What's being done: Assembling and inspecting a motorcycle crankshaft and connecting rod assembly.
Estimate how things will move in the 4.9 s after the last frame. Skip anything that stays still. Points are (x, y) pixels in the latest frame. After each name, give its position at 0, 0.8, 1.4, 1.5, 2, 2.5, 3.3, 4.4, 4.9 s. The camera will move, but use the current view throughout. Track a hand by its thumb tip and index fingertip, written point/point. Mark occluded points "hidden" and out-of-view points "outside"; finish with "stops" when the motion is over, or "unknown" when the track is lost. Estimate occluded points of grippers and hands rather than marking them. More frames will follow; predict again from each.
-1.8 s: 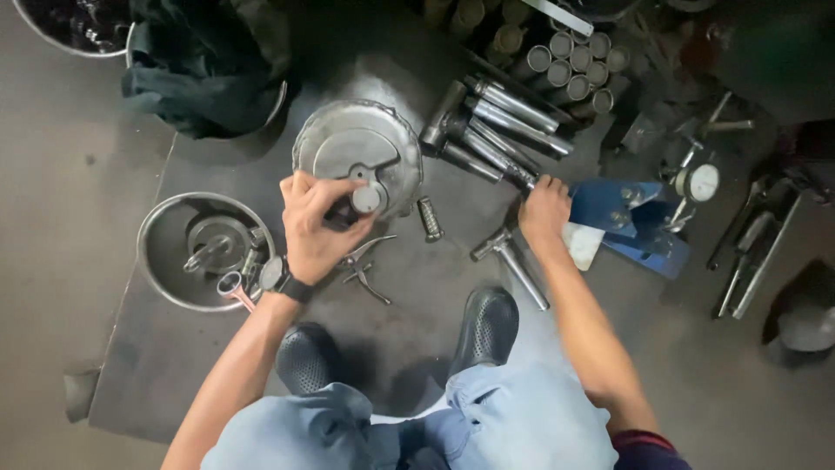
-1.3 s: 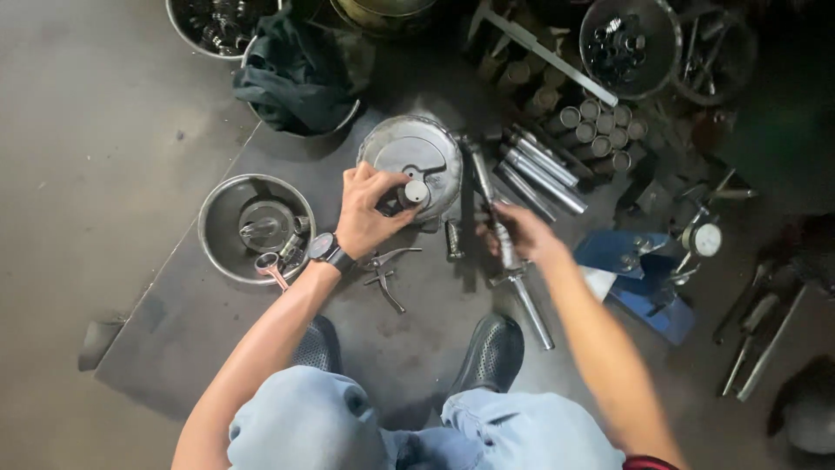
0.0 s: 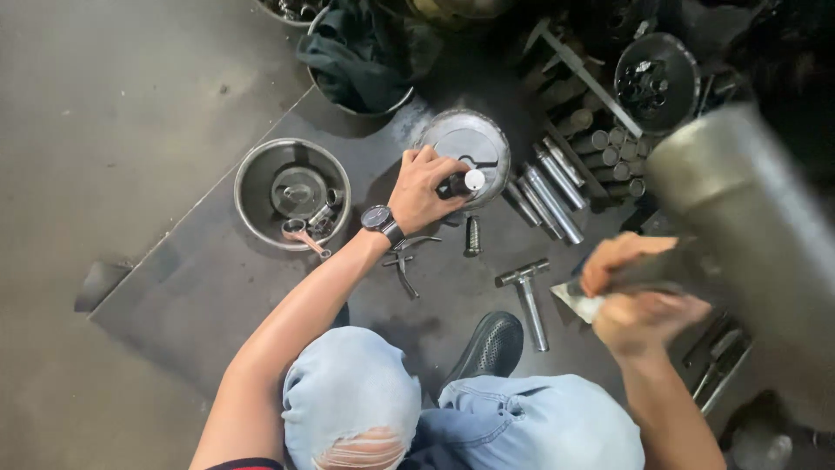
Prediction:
large steel hammer: (711, 242) (578, 217) (769, 243) (590, 181) (798, 235) (819, 327) (545, 234) (507, 156) (507, 156)
short ribbed steel sleeve: (472, 235) (472, 235) (472, 235) (472, 235) (472, 235) (472, 235) (472, 235) (497, 238) (505, 235)
left hand: (464, 197)/(467, 171) (484, 172)/(488, 139) (480, 173)/(484, 139) (481, 172)/(484, 137) (483, 176)/(489, 142) (486, 181)/(490, 149) (489, 183)/(494, 149) (484, 184)/(491, 148) (355, 54)/(360, 43)
right hand: (614, 286)/(594, 267) (575, 231)/(550, 246) (788, 246)/(691, 206) (551, 216)/(556, 228) (648, 234)/(634, 247) (570, 221)/(558, 241) (531, 251)/(539, 249) (491, 237)/(495, 222) (526, 247)/(530, 230)

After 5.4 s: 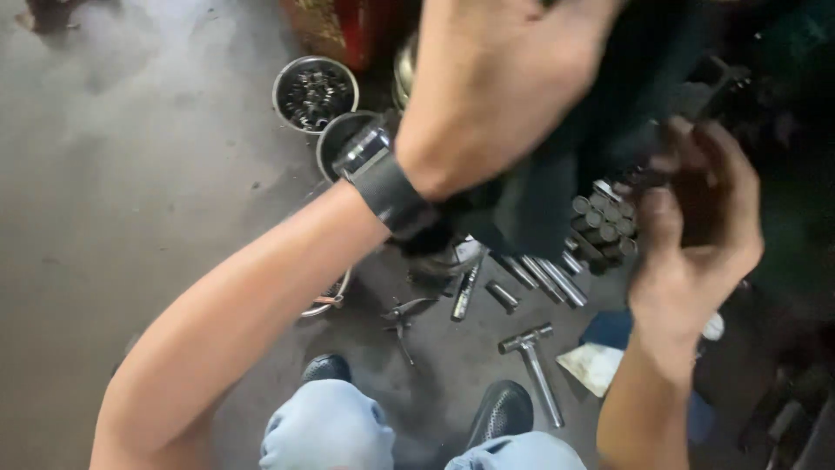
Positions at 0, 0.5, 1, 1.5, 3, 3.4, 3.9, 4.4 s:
dark green rag: (574, 144) (586, 275) (585, 287) (525, 297) (523, 304) (473, 270) (471, 264) (497, 278)
left hand: outside/(602, 1) (551, 233)/(547, 225) (535, 271)/(532, 249) (568, 248)/(565, 254) (432, 213)/(435, 199) (426, 273)/(419, 216) (430, 274)/(420, 213) (425, 274)/(435, 214)
right hand: (648, 196)/(688, 146) (680, 286)/(684, 277) (657, 283)/(638, 271) (561, 307)/(571, 277) (565, 318)/(581, 295) (444, 240)/(466, 228) (464, 248)/(473, 226) (527, 259)/(524, 238)

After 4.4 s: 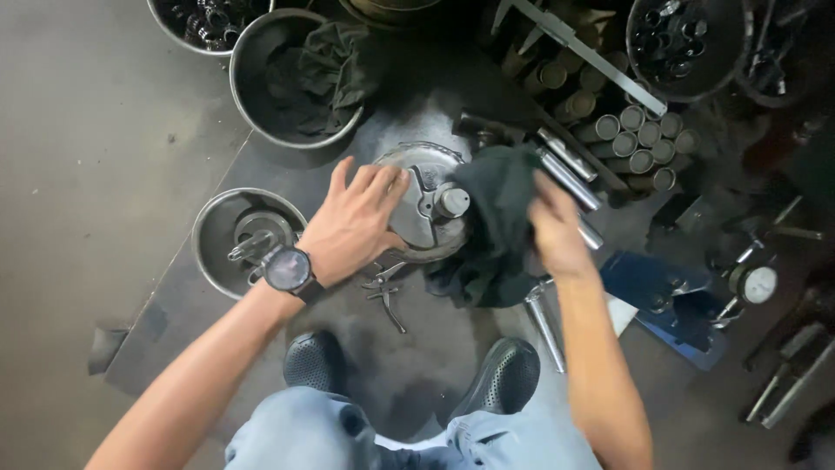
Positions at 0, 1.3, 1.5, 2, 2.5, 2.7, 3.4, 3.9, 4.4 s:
dark green rag: (493, 225) (496, 248) (502, 255) (548, 255) (551, 259) (549, 265) (544, 245) (618, 253) (601, 238)
copper-coloured connecting rod: hidden (290, 274) (286, 278) (267, 296) (246, 310) (237, 315) (206, 337) (536, 244) (676, 279)
needle roller bearing: (273, 243) (273, 243) (300, 242) (428, 222) (453, 204) (461, 198) stops
left hand: (401, 247)/(404, 171) (294, 265)/(293, 263) (308, 240)/(305, 244) (428, 232)/(425, 198) (482, 186)/(440, 156) (376, 229)/(345, 215) (193, 328)/(199, 320) (511, 265)/(497, 266) (623, 279)/(608, 261)
right hand: (529, 204)/(525, 174) (550, 234)/(533, 227) (561, 241)/(547, 230) (614, 264)/(606, 247) (614, 272)/(617, 252) (617, 274)/(619, 243) (596, 235)/(608, 213) (605, 239)/(616, 223) (600, 223)/(599, 223)

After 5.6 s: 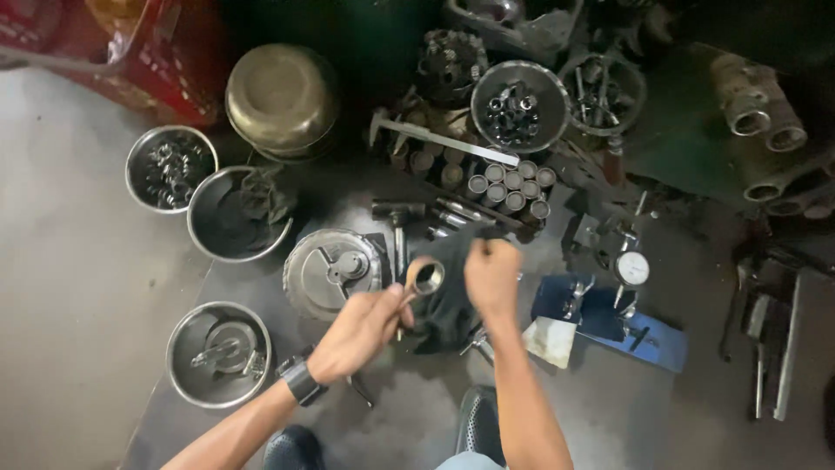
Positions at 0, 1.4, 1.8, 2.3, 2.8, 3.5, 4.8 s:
dark green rag: (450, 287) hidden (231, 202) stops
copper-coloured connecting rod: (410, 295) (112, 324) (119, 317) (190, 298) (275, 277) (327, 276) (372, 272)
left hand: (398, 293)/(404, 326) (139, 322)/(158, 310) (145, 326)/(160, 312) (172, 311)/(220, 286) (222, 270)/(301, 274) (279, 285)/(319, 302) (365, 293)/(352, 249)

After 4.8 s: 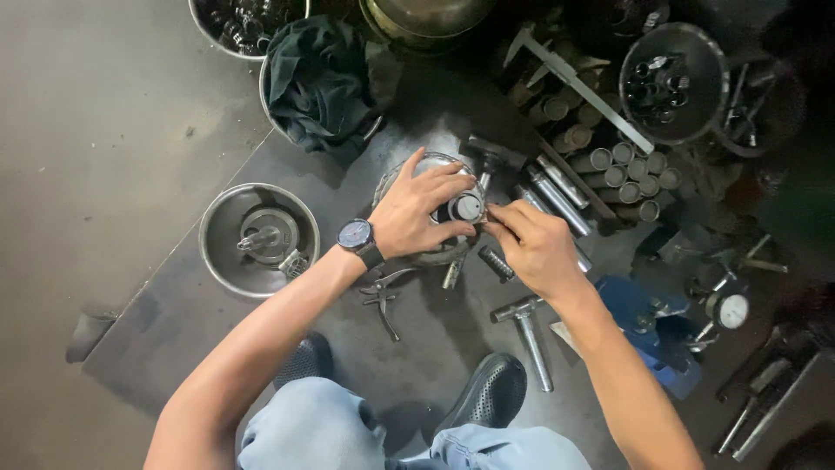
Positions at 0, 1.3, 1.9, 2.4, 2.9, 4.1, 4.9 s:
copper-coloured connecting rod: (491, 215) (644, 235) (644, 278) (590, 266) (657, 309) (441, 271) (161, 171)
steel crankshaft half with crank pin: (441, 202) (522, 264) outside (587, 451) (582, 457) (385, 234) outside
left hand: (468, 234)/(470, 182) (482, 311)/(531, 304) (543, 456)/outside outside (401, 292)/(522, 216) (337, 203)/(400, 188) outside
right hand: (487, 227)/(489, 210) (737, 215)/(706, 211) outside outside/(737, 437) outside/(704, 447) (379, 406)/(324, 401) unknown

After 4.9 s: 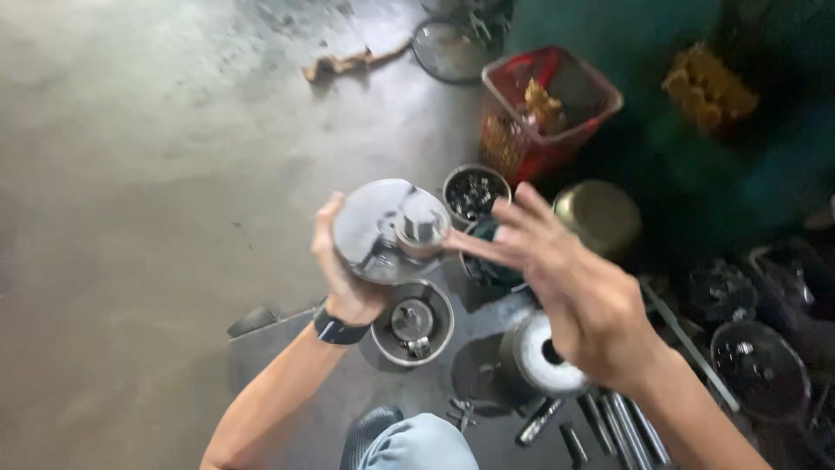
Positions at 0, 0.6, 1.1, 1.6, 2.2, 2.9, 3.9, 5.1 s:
large steel hammer: (545, 410) (545, 410) (545, 410) (545, 410) (545, 410) (545, 410) (545, 410) (603, 426)
copper-coloured connecting rod: (470, 244) outside (510, 221) (615, 374) (603, 363) (606, 374) stops
steel crankshaft half with crank pin: (389, 231) (221, 32) (434, 216) (574, 339) (562, 353) stops
small T-shaped steel hammer: outside outside outside outside outside outside (514, 459) (514, 459)
left hand: (331, 196)/(396, 185) (47, 29)/outside (365, 196)/(395, 191) (552, 309)/(568, 297) (538, 385)/(550, 320) (563, 387)/(575, 338) (573, 386)/(580, 346) (576, 390)/(581, 343)
right hand: (523, 270)/(497, 234) (502, 278)/(488, 249) (506, 256)/(557, 185) (577, 362)/(610, 346) (595, 371)/(629, 336) outside (534, 446)/(547, 447) (585, 441)/(587, 444)

